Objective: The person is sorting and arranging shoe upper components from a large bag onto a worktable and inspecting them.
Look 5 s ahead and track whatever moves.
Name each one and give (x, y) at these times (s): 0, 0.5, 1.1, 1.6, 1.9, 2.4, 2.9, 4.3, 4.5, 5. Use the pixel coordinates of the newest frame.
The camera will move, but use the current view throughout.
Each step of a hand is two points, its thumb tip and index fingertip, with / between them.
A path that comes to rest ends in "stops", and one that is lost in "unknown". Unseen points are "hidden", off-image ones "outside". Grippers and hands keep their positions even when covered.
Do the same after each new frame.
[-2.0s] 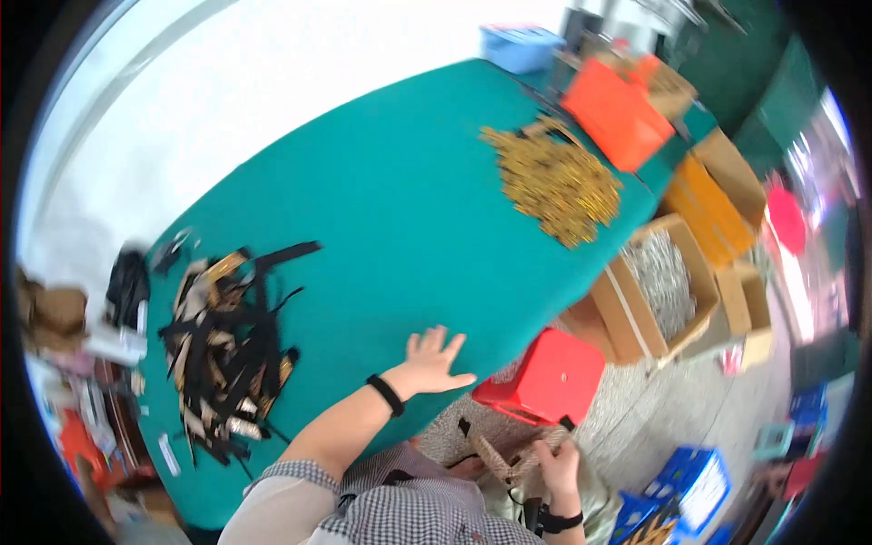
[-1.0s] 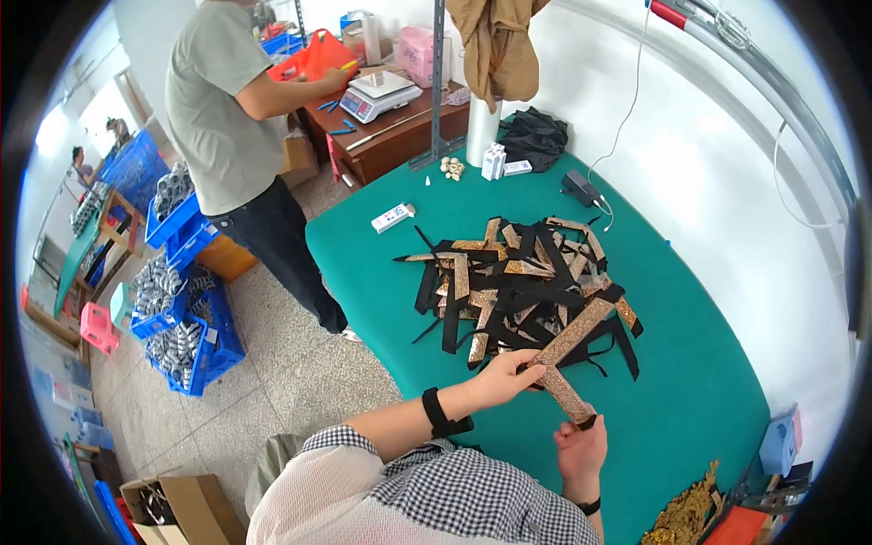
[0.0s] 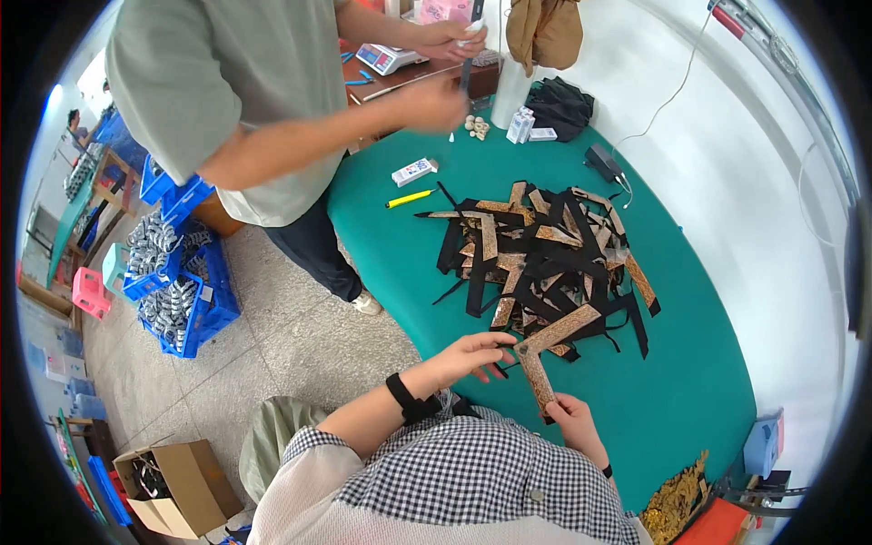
V-shaped gold beaded sandal upper: (527, 350) (560, 317) (539, 317) (542, 312) (542, 312) (541, 312) (531, 311) (575, 304) (567, 306) (546, 291)
clear plastic protective film: (527, 350) (560, 317) (539, 317) (542, 312) (542, 312) (541, 312) (531, 311) (575, 304) (567, 309) (551, 325)
left hand: (504, 353)/(512, 339) (505, 366)/(508, 355) (508, 357)/(508, 348) (516, 352)/(515, 343) (517, 353)/(516, 341) (529, 334)/(529, 321) (523, 334)/(520, 335) (547, 328)/(559, 306) (542, 332)/(558, 311) (523, 317)/(544, 301)
right hand: (549, 406)/(541, 405) (560, 374)/(554, 369) (529, 370)/(537, 363) (527, 369)/(530, 366) (526, 369)/(527, 366) (526, 368)/(526, 363) (522, 368)/(524, 363) (582, 317)/(601, 296) (575, 321)/(589, 306) (553, 350)/(557, 341)

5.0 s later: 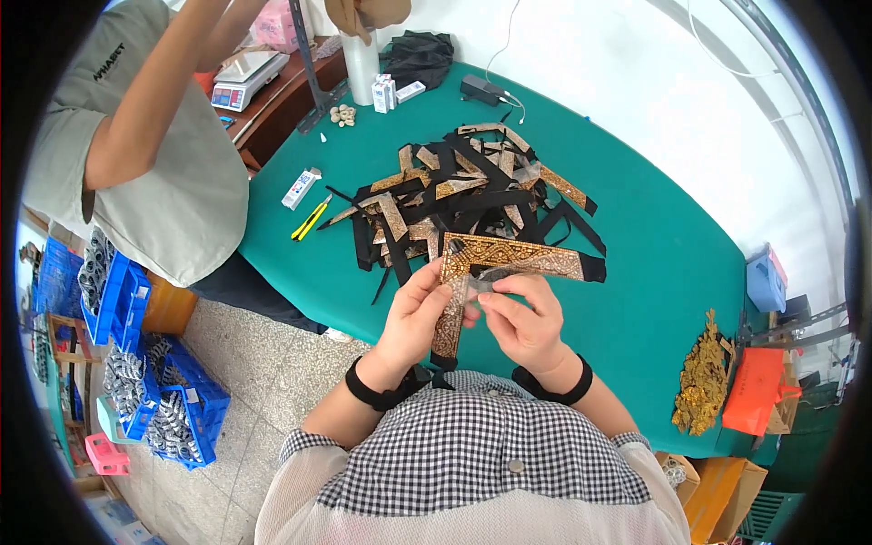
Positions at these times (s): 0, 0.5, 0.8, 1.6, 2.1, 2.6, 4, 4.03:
V-shaped gold beaded sandal upper: (458, 249) (459, 265) (452, 271) (419, 301) (380, 295) (375, 305) (323, 228) (327, 226)
clear plastic protective film: (477, 282) (473, 304) (460, 308) (442, 358) (416, 351) (397, 363) hidden hidden
left hand: (447, 286)/(461, 260) (438, 303)/(452, 269) (428, 308)/(439, 276) (399, 355)/(410, 306) (372, 343)/(372, 287) (358, 354)/(362, 298) (330, 276)/(333, 240) (337, 274)/(339, 237)
right hand: (492, 305)/(490, 296) (489, 312)/(500, 280) (481, 308)/(488, 284) (429, 303)/(414, 262) (447, 322)/(409, 304) (429, 396)/(413, 383) (597, 411)/(598, 406) (597, 413)/(598, 409)

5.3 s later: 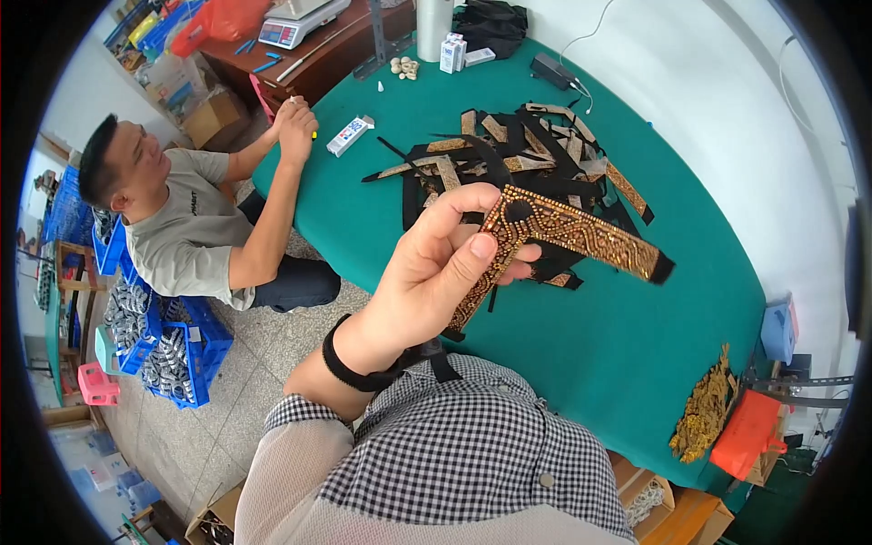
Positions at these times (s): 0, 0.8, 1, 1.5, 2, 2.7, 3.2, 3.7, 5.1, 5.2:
V-shaped gold beaded sandal upper: (518, 214) (473, 221) (449, 235) (343, 243) (340, 307) (366, 290) (366, 281) (375, 273) (672, 291) (677, 293)
left hand: (489, 236)/(505, 187) (458, 214)/(491, 221) (430, 231)/(477, 228) (360, 264)/(369, 237) (358, 340)/(337, 301) (385, 322)/(369, 281) (384, 315)/(371, 272) (387, 305)/(375, 266) (667, 307)/(669, 294) (671, 309)/(672, 296)
right hand: (594, 417)/(597, 412) (596, 428)/(600, 422) (607, 424)/(611, 417) (425, 316)/(418, 299) (349, 342)/(338, 344) (358, 328)/(351, 329) (360, 306)/(353, 308) (384, 306)/(380, 302) (622, 474)/(622, 472) (626, 472)/(626, 470)

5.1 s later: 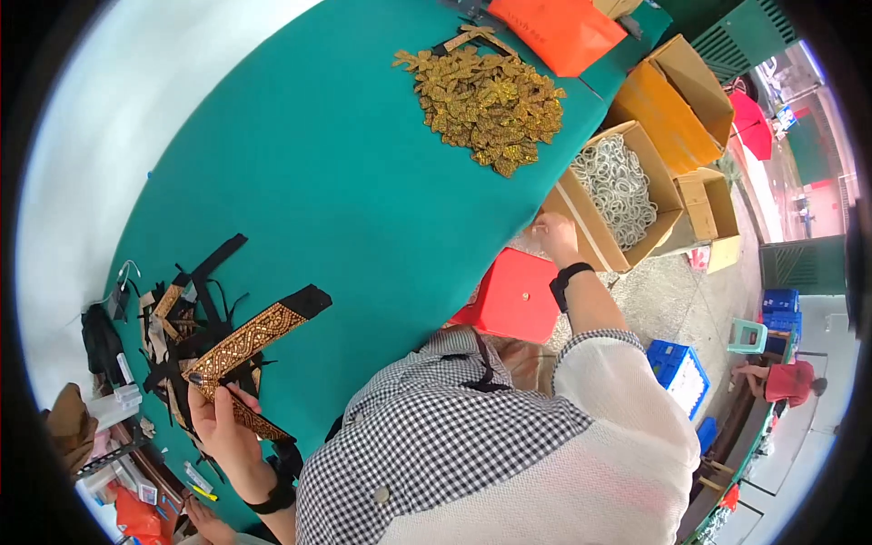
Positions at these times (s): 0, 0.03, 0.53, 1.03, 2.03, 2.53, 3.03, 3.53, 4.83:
V-shaped gold beaded sandal upper: (203, 376) (203, 368) (210, 317) (214, 327) (222, 313) (224, 324) (250, 276) (264, 251) (420, 209)
clear plastic protective film: (531, 232) (533, 224) (529, 203) (534, 203) (541, 190) (547, 186) (554, 182) (301, 241) (465, 203)
left hand: (219, 385)/(210, 366) (220, 379)/(211, 360) (227, 328)/(217, 307) (231, 336)/(224, 317) (238, 323)/(234, 306) (241, 335)/(237, 320) (268, 290)/(263, 273) (322, 262)/(300, 235) (447, 232)/(433, 207)
right hand: (542, 231)/(540, 229) (541, 223)/(540, 222) (533, 217)/(531, 200) (545, 197)/(542, 188) (569, 201)/(582, 197) (531, 247)/(548, 236) (556, 184)/(569, 166) (402, 237)/(389, 172) (464, 216)/(471, 207)

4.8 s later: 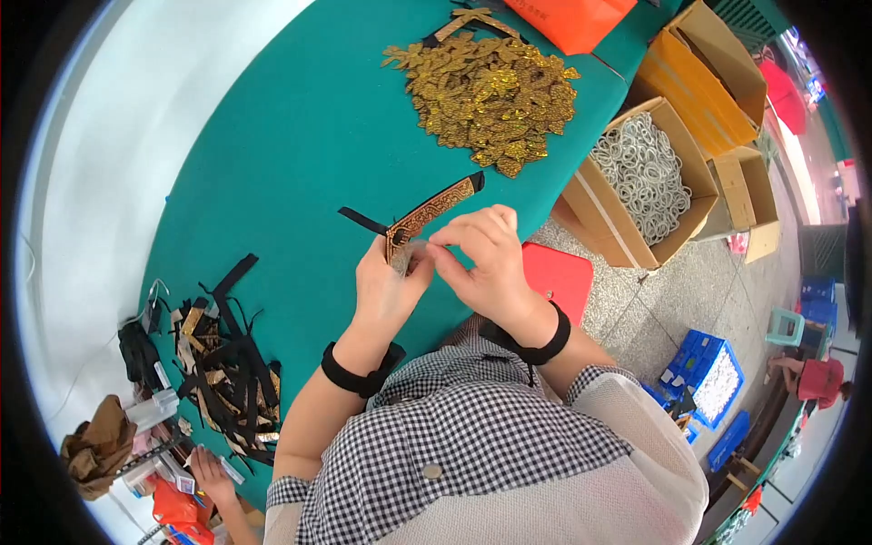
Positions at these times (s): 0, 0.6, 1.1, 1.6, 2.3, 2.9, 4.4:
V-shaped gold beaded sandal upper: (399, 237) (284, 265) (268, 290) (254, 362) (266, 441) (287, 444) (248, 436)
clear plastic protective film: (407, 260) (573, 179) (560, 197) (560, 197) (560, 197) (560, 197) hidden
red plastic stool: (556, 283) (556, 283) (542, 289) (544, 292) (534, 301) (501, 341) (466, 362)
left hand: (430, 260)/(415, 233) (335, 253)/(330, 237) (317, 274)/(310, 260) (307, 337)/(293, 307) (313, 429)/(312, 410) (304, 455)/(300, 439) (256, 468)/(245, 452)
right hand: (438, 249)/(441, 242) (567, 186)/(564, 192) (551, 266)/(555, 270) (528, 320)/(547, 304) (522, 321)/(545, 290) (490, 352)/(514, 325) (388, 349)/(393, 333)

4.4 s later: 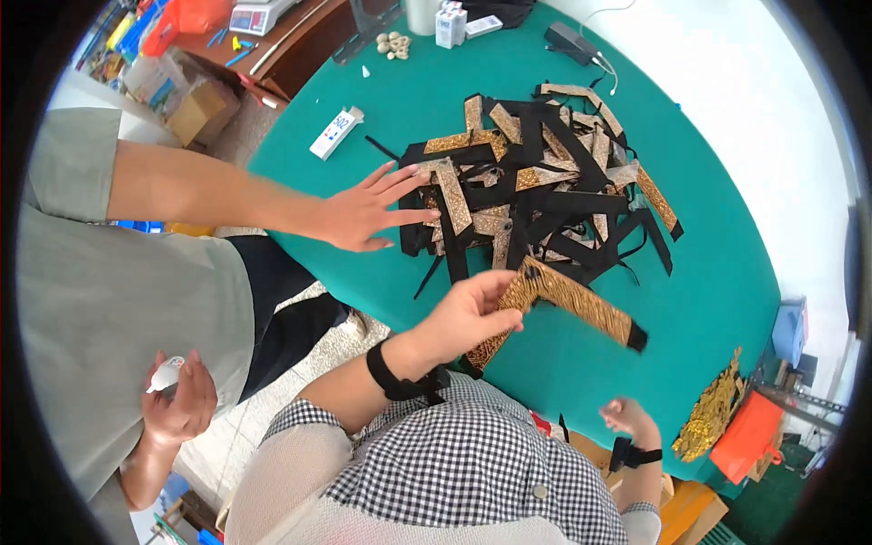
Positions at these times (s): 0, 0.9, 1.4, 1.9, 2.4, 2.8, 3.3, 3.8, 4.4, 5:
V-shaped gold beaded sandal upper: (533, 274) (514, 324) (571, 333) (545, 312) (376, 234) stops
left hand: (520, 320)/(528, 283) (477, 374)/(493, 336) (435, 355)/(437, 339) (442, 371)/(443, 360) (465, 382)/(460, 364) (468, 380)/(458, 364) (466, 396)/(463, 377) (460, 398)/(463, 379) (460, 401)/(459, 378) (480, 392)/(462, 371)
right hand: (601, 412)/(608, 410) (585, 387)/(572, 368) (592, 384)/(590, 370) (570, 389)/(565, 370) (575, 382)/(600, 364) (571, 384)/(596, 365) (580, 382)/(600, 367) (580, 385)/(600, 370) (572, 385)/(596, 370) (563, 384)/(585, 367)

